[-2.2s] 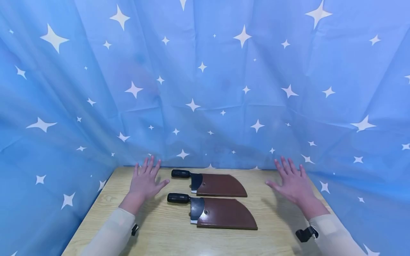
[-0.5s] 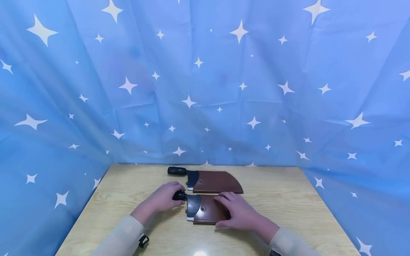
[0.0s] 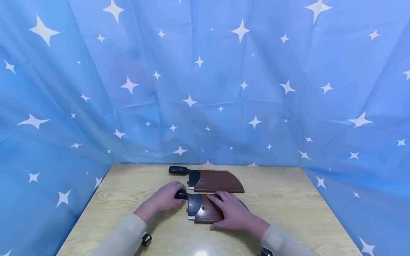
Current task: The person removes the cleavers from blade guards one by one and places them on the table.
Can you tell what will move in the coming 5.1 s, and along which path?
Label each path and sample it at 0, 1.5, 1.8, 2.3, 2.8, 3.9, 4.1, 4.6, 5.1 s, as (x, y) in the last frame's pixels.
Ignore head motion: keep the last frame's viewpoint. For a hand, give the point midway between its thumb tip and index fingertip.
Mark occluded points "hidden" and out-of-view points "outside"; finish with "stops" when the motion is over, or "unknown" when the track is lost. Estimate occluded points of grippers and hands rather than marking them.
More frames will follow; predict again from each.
brown leather blade guard: (221, 209) (223, 208) (224, 207) (224, 206) (225, 207) (225, 204) stops
left hand: (190, 197) (192, 198) (192, 197) (192, 197) (192, 196) (186, 191) (185, 191) stops
right hand: (213, 210) (217, 208) (219, 208) (219, 208) (219, 207) (226, 204) (227, 203) stops

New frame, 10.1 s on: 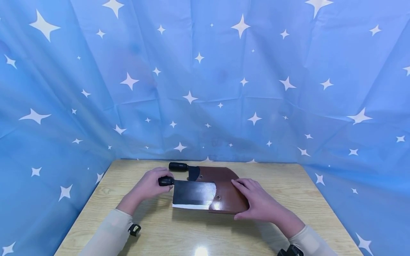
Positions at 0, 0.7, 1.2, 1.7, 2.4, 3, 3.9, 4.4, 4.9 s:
black-handled cleaver: (184, 193) (184, 193) (183, 193) (183, 193) (181, 193) (180, 193) (179, 193) (177, 193) (174, 194)
brown leather blade guard: (237, 198) (239, 198) (240, 199) (242, 198) (243, 199) (244, 199) (245, 199) (247, 199) (250, 200)
left hand: (177, 184) (177, 184) (176, 184) (175, 184) (173, 184) (173, 185) (172, 184) (169, 185) (167, 186)
right hand: (238, 199) (240, 199) (241, 199) (242, 199) (243, 200) (245, 200) (247, 200) (249, 200) (252, 201)

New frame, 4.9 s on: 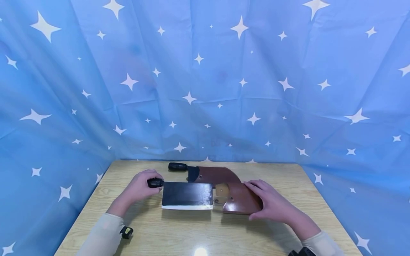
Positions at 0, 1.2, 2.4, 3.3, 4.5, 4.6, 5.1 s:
brown leather blade guard: (249, 200) (254, 205) (252, 206) (244, 207) stops
left hand: (167, 186) (162, 192) (165, 193) (165, 190) (186, 168) (187, 167) (191, 167)
right hand: (251, 200) (257, 205) (253, 207) (252, 203) (228, 176) (226, 176) (218, 176)

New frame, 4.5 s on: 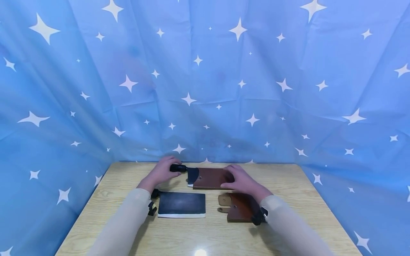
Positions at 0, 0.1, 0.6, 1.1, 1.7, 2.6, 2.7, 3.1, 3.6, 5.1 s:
right hand: (228, 177) (225, 177) (217, 177) (214, 179) (212, 179) (215, 176) stops

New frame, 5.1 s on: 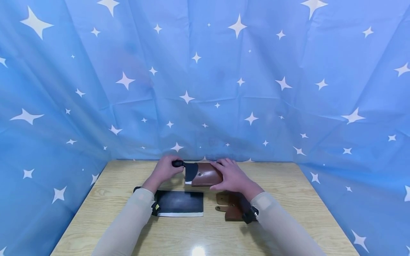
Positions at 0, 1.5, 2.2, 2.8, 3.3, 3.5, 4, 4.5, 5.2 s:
brown leather blade guard: (216, 175) (220, 174) (222, 175) (224, 175) (225, 175) (225, 175) stops
right hand: (215, 175) (220, 175) (223, 176) (225, 176) (226, 176) (226, 175) stops

